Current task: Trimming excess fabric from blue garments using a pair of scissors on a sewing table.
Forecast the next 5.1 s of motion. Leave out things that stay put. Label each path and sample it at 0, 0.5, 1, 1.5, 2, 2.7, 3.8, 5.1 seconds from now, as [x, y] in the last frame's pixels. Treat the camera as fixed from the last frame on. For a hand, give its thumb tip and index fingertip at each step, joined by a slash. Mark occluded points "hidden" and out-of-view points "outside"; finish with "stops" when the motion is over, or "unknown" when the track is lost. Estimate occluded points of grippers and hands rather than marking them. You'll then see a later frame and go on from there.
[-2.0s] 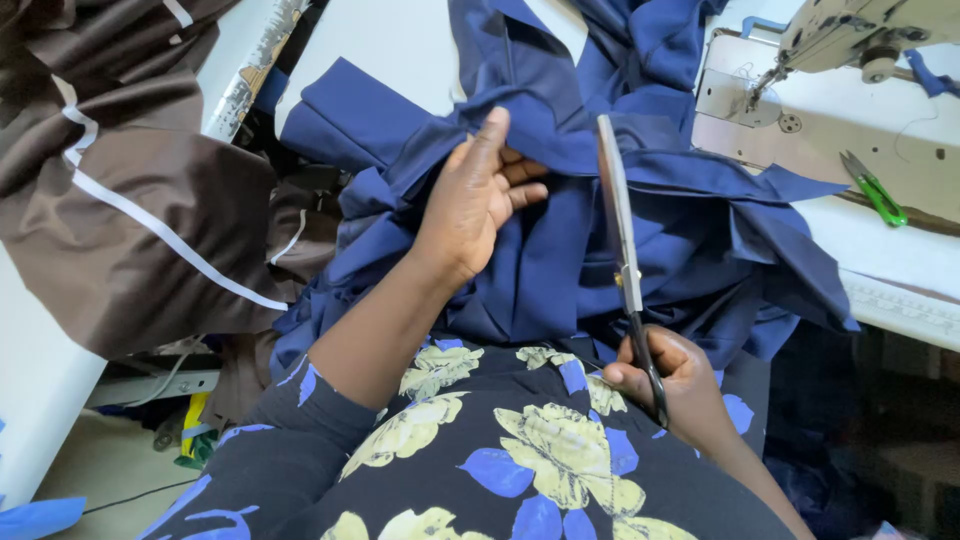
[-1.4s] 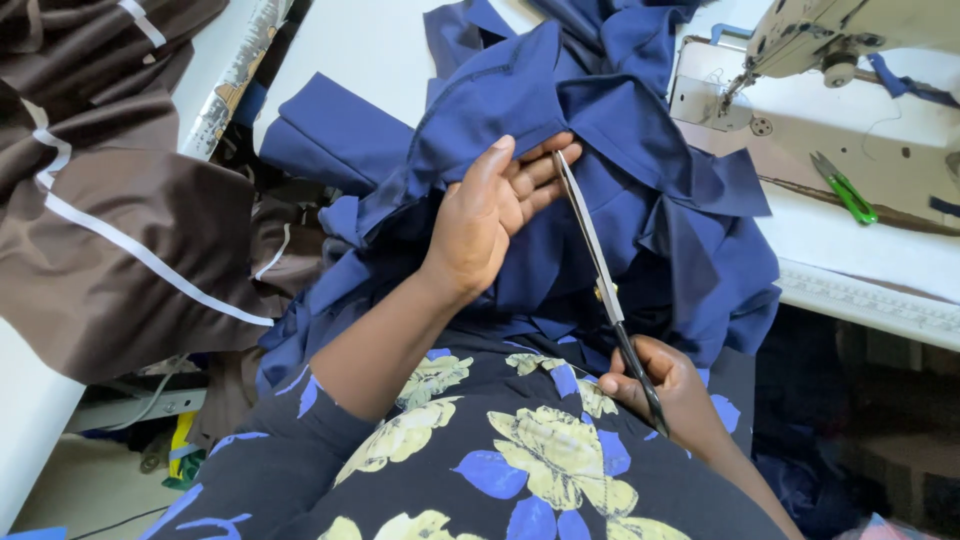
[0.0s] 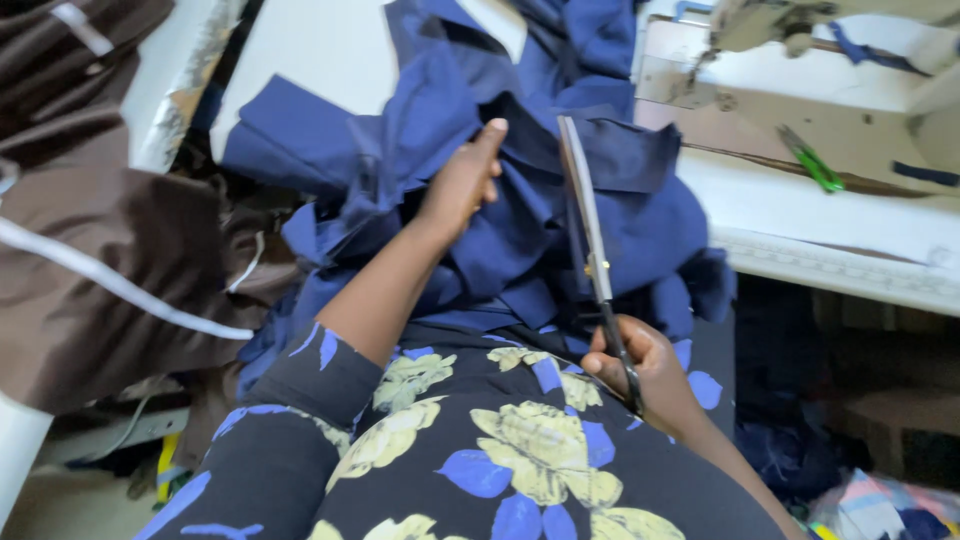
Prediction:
large black-handled scissors: [600, 273] [596, 275] [574, 277] [571, 274] [611, 273] [591, 273] [712, 252] [780, 192]
navy blue garment fabric: [502, 202] [515, 208] [501, 185] [499, 187] [498, 199] [494, 181] [514, 174] [525, 260]
left hand: [501, 123]/[495, 175] [510, 131]/[519, 143] [474, 119]/[529, 142] [485, 138]/[529, 156] [586, 127]/[582, 182] [501, 105]/[550, 115] outside/[482, 28] [427, 134]/[455, 160]
right hand: [582, 360]/[593, 346] [577, 364]/[597, 354] [572, 362]/[591, 358] [561, 353]/[599, 363] [594, 361]/[600, 354] [579, 359]/[598, 360] [650, 346]/[658, 329] [700, 289]/[727, 269]

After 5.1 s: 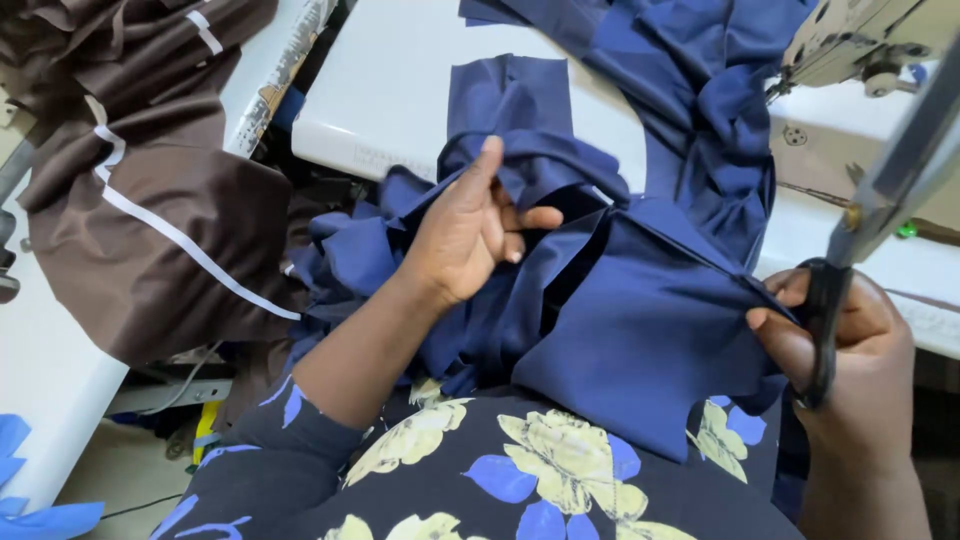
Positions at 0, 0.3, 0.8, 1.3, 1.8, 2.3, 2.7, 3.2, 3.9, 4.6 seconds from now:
large black-handled scissors: [855, 228] [874, 283] [810, 253] [721, 119] [638, 293] [604, 294] [606, 290] [633, 284] [611, 290] [633, 281]
navy blue garment fabric: [578, 270] [593, 286] [590, 279] [561, 269] [550, 252] [536, 255] [530, 252] [545, 253] [548, 233] [535, 237]
left hand: [497, 140]/[519, 167] [574, 205]/[566, 181] [600, 186]/[598, 250] [637, 317]/[626, 322] [530, 127]/[510, 171] [504, 129]/[558, 149] [477, 132]/[525, 130] [565, 134]/[575, 189] [516, 140]/[578, 142] [557, 158]/[555, 200]
right hand: [757, 319]/[788, 302] [771, 359]/[801, 344] [722, 322]/[767, 307] [651, 203]/[697, 189] [625, 401]/[623, 375] [594, 381]/[628, 384] [591, 376]/[636, 385] [612, 374]/[630, 374] [598, 370]/[629, 382] [608, 369]/[633, 371]

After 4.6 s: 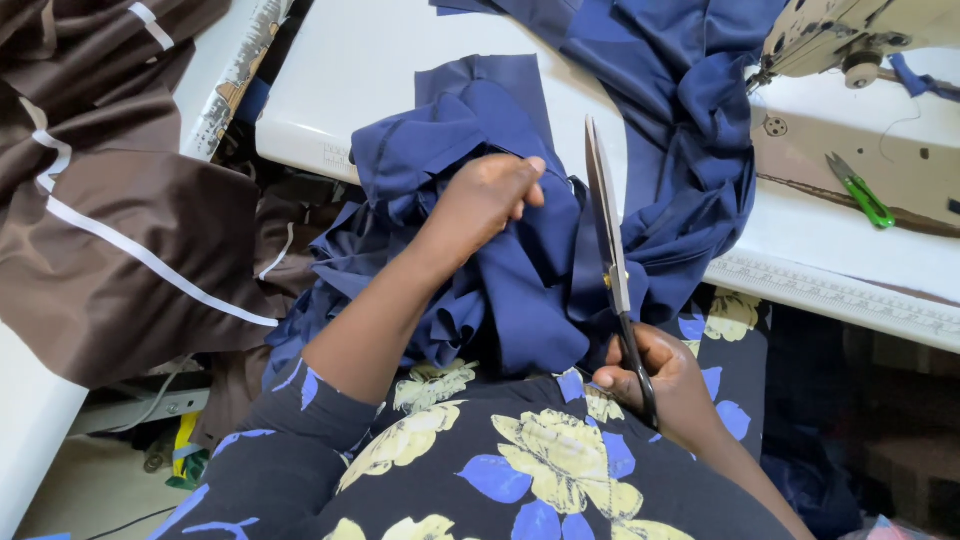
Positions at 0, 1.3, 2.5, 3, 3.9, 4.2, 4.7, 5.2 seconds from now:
large black-handled scissors: [617, 280] [646, 298] [633, 285] [595, 297] [605, 293] [604, 292] [634, 279] [648, 288]
navy blue garment fabric: [518, 240] [533, 221] [518, 249] [523, 231] [537, 239] [540, 239] [528, 250] [539, 242]
left hand: [537, 159]/[536, 202] [533, 132]/[542, 162] [584, 182]/[572, 216] [514, 120]/[556, 126] [513, 136]/[547, 149] [509, 139]/[559, 151] [543, 198]/[557, 189] [594, 114]/[594, 141]
right hand: [595, 370]/[619, 371] [632, 406]/[635, 389] [609, 372]/[623, 372] [586, 384]/[614, 381] [591, 376]/[625, 382] [587, 377]/[627, 384] [604, 357]/[630, 377] [612, 365]/[642, 385]

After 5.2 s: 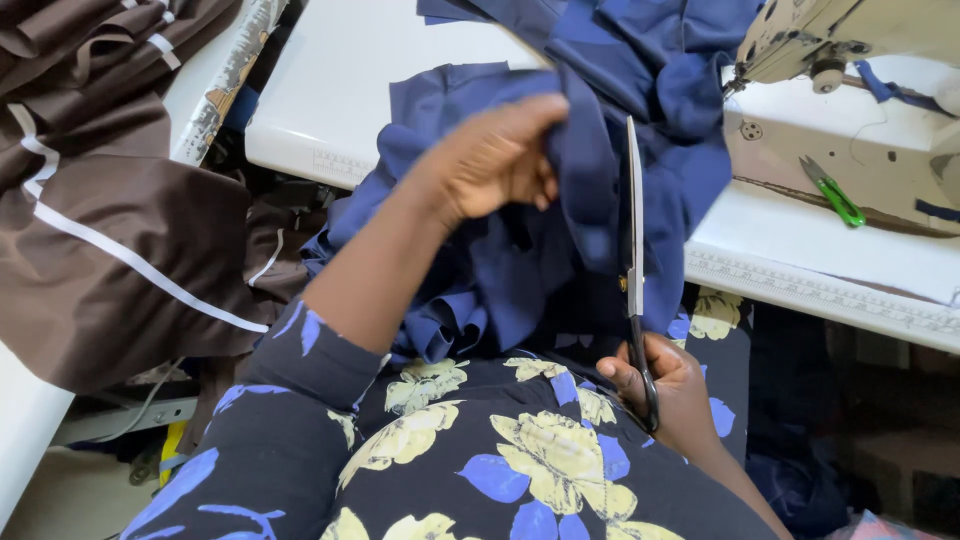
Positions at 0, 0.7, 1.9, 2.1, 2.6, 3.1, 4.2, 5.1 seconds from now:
large black-handled scissors: [633, 285] [610, 289] [571, 276] [568, 273] [595, 269] [581, 275] [636, 271] [811, 221]
navy blue garment fabric: [525, 240] [501, 202] [502, 232] [504, 232] [507, 229] [512, 209] [504, 202] [524, 176]
left hand: [576, 115]/[576, 142] [430, 100]/[423, 157] [484, 111]/[517, 126] [482, 118]/[522, 131] [518, 115]/[513, 132] [494, 115]/[532, 122] [470, 132]/[463, 110] [518, 40]/[514, 103]
right hand: [599, 361]/[628, 380] [590, 376]/[610, 368] [562, 363]/[590, 356] [561, 357]/[595, 361] [578, 359]/[598, 353] [570, 360]/[596, 360] [618, 358]/[639, 368] [784, 286]/[809, 266]

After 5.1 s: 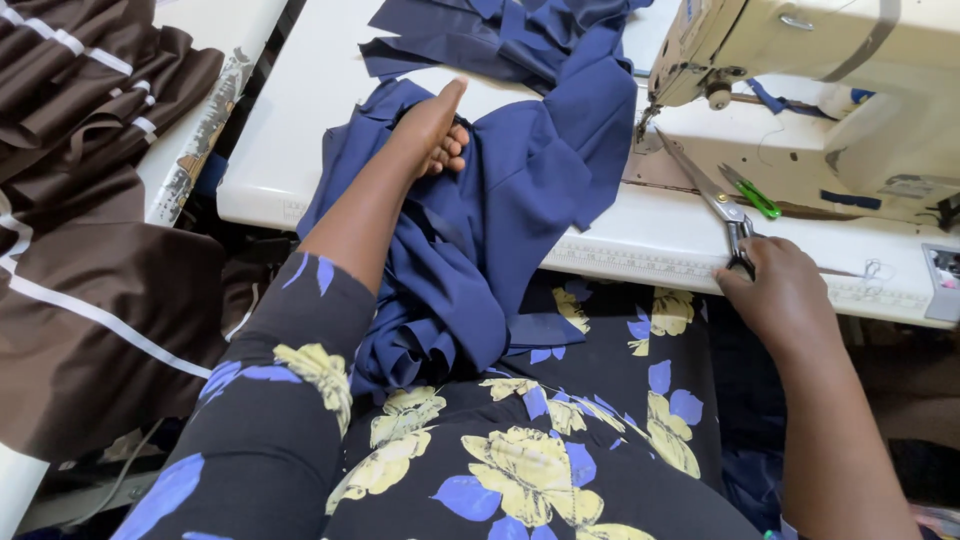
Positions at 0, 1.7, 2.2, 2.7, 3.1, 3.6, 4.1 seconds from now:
large black-handled scissors: [725, 208] [727, 206] [727, 206] [727, 206] [727, 206] [715, 201] [743, 241]
navy blue garment fabric: [480, 202] [261, 387] [292, 313] [312, 265] [470, 246] [492, 242] [508, 223]
right hand: [722, 272]/[741, 253] [430, 319]/[431, 327] [461, 267]/[444, 213] [637, 158]/[620, 127] [594, 340]/[592, 316] [738, 289]/[741, 259] [722, 316]/[760, 297]

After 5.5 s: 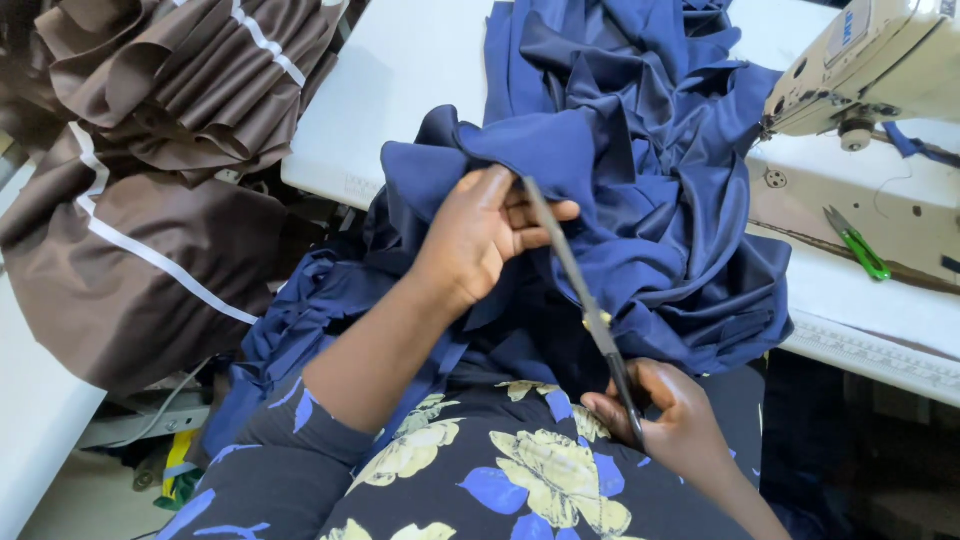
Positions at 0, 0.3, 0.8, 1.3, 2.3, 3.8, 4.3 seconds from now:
large black-handled scissors: [597, 324] [635, 285] [622, 301] [578, 327] [610, 310] [592, 323] [633, 318]
left hand: [511, 156]/[526, 175] [519, 170]/[551, 191] [520, 167]/[558, 200] [492, 150]/[550, 171] [566, 177]/[553, 223] [484, 129]/[456, 184] [549, 167]/[540, 211]
right hand: [588, 402]/[617, 404] [617, 365]/[638, 377] [618, 384]/[636, 384] [593, 420]/[610, 410] [604, 405]/[615, 391] [590, 413]/[612, 404] [615, 401]/[631, 402]

